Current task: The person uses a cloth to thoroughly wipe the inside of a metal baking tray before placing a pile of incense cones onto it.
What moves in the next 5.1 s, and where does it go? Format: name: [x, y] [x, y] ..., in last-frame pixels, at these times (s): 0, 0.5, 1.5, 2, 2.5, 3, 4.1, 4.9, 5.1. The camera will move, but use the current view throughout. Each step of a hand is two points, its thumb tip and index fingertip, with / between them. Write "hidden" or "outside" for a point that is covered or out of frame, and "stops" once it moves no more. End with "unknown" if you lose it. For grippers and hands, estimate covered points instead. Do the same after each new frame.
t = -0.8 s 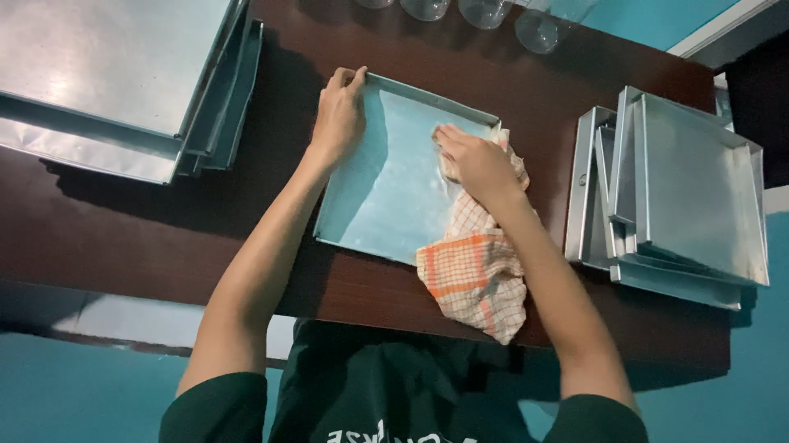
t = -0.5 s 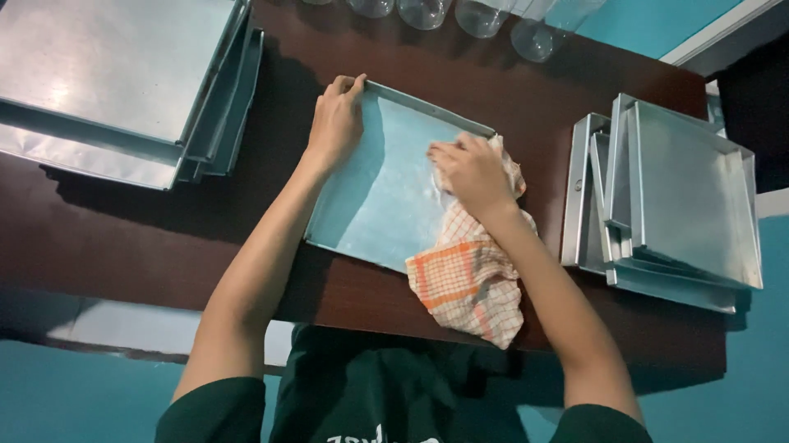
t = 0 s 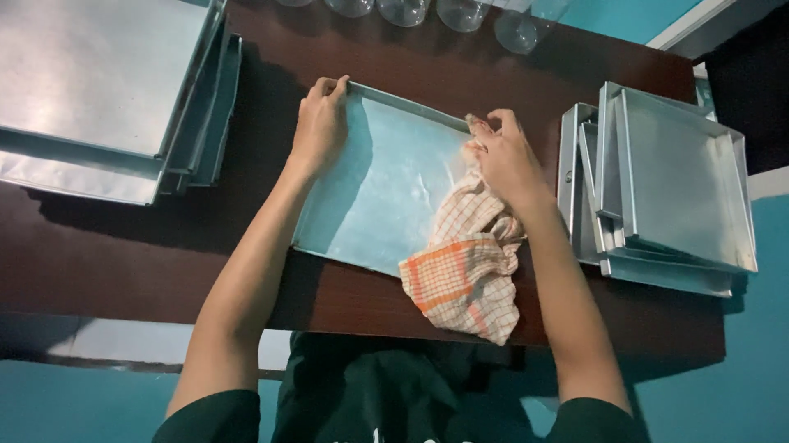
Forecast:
square metal baking tray: [390, 183] [390, 184] [391, 185] [394, 182] [396, 179] [398, 173] [408, 140] [423, 150] [423, 150]
orange and white checked cloth: [466, 252] [465, 248] [462, 237] [465, 243] [465, 255] [462, 289] [461, 269] [414, 284] [376, 260]
left hand: [339, 105]/[346, 79] [338, 100]/[350, 77] [345, 101]/[356, 82] [349, 100]/[356, 79] [343, 105]/[353, 80] [337, 99]/[345, 77] [351, 132]/[314, 88] [409, 304]/[404, 184] [366, 298]/[388, 204]
right hand: [480, 151]/[472, 120] [437, 130]/[423, 131] [374, 119]/[362, 101] [461, 161]/[477, 151] [470, 181]/[471, 192] [451, 258]/[447, 261] [492, 184]/[489, 180] [431, 298]/[442, 284] [404, 273]/[395, 248]

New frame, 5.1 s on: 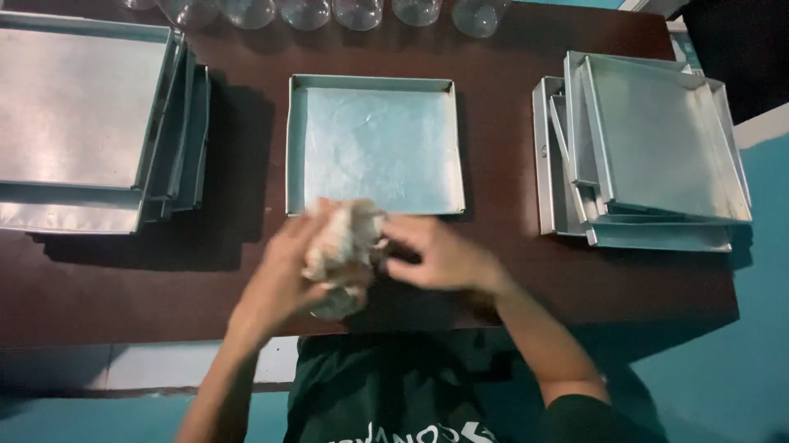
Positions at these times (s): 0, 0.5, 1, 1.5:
orange and white checked cloth: [344, 256] [361, 134] [396, 119] [389, 137]
left hand: [340, 294]/[347, 201] [385, 137]/[394, 109] [437, 96]/[438, 93] [426, 150]/[430, 144]
right hand: [372, 266]/[362, 243] [457, 135]/[458, 118] [455, 145]/[456, 147] [460, 145]/[458, 124]

